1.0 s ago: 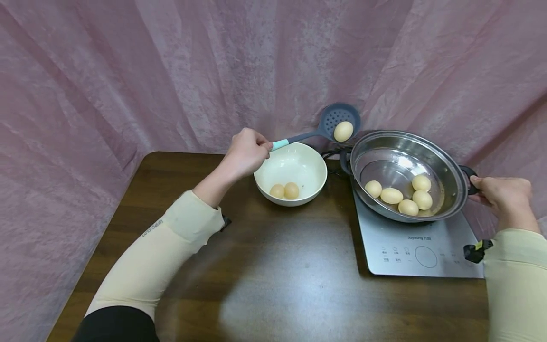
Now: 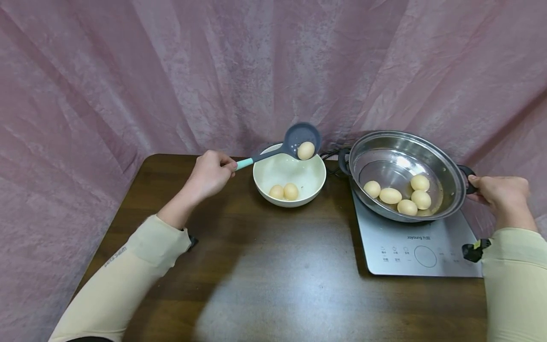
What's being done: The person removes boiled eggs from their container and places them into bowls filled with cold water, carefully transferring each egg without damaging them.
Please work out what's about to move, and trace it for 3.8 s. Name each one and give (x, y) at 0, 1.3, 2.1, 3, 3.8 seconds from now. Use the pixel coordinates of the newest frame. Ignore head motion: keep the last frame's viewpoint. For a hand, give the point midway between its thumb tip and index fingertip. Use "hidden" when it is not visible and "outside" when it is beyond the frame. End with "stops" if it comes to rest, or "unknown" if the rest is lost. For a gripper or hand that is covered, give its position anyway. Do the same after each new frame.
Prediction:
gray slotted spoon with mint handle: (289, 145) (276, 158) (276, 156) (343, 136) (391, 156)
pale boiled egg: (306, 150) (290, 168) (302, 180) stops
left hand: (235, 167) (226, 172) (225, 169) (285, 159) (344, 170)

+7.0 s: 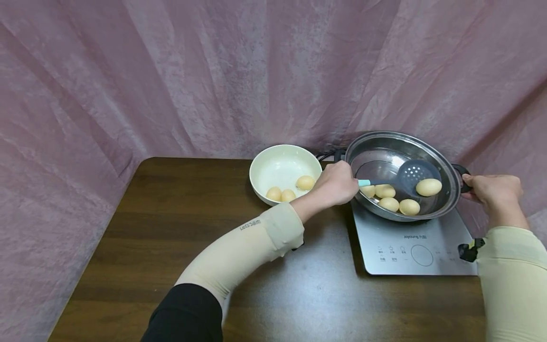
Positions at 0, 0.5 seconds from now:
gray slotted spoon with mint handle: (405, 181) (396, 172)
pale boiled egg: (429, 187) (418, 177)

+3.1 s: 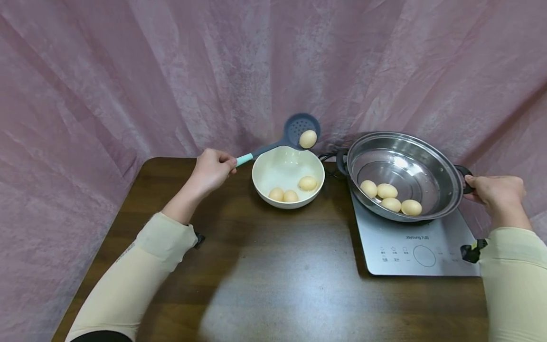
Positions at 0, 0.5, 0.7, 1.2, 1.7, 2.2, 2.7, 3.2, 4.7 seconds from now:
gray slotted spoon with mint handle: (289, 137) (277, 147) (276, 151) (274, 160) (275, 161) (277, 160) (278, 156) (278, 152) (361, 143)
pale boiled egg: (308, 139) (296, 149) (295, 154) (293, 165) (293, 167) (294, 167) (294, 175) (287, 181) (287, 181)
left hand: (234, 163) (226, 170) (225, 174) (227, 178) (229, 178) (231, 177) (230, 174) (230, 171) (299, 163)

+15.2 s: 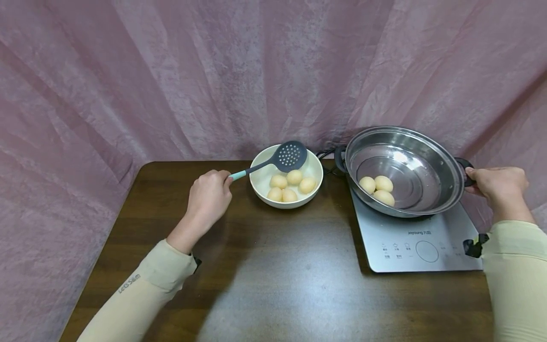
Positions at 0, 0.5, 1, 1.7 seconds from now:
gray slotted spoon with mint handle: (277, 158) (277, 155) (282, 151) (331, 126)
left hand: (229, 179) (228, 179) (228, 176) (264, 157)

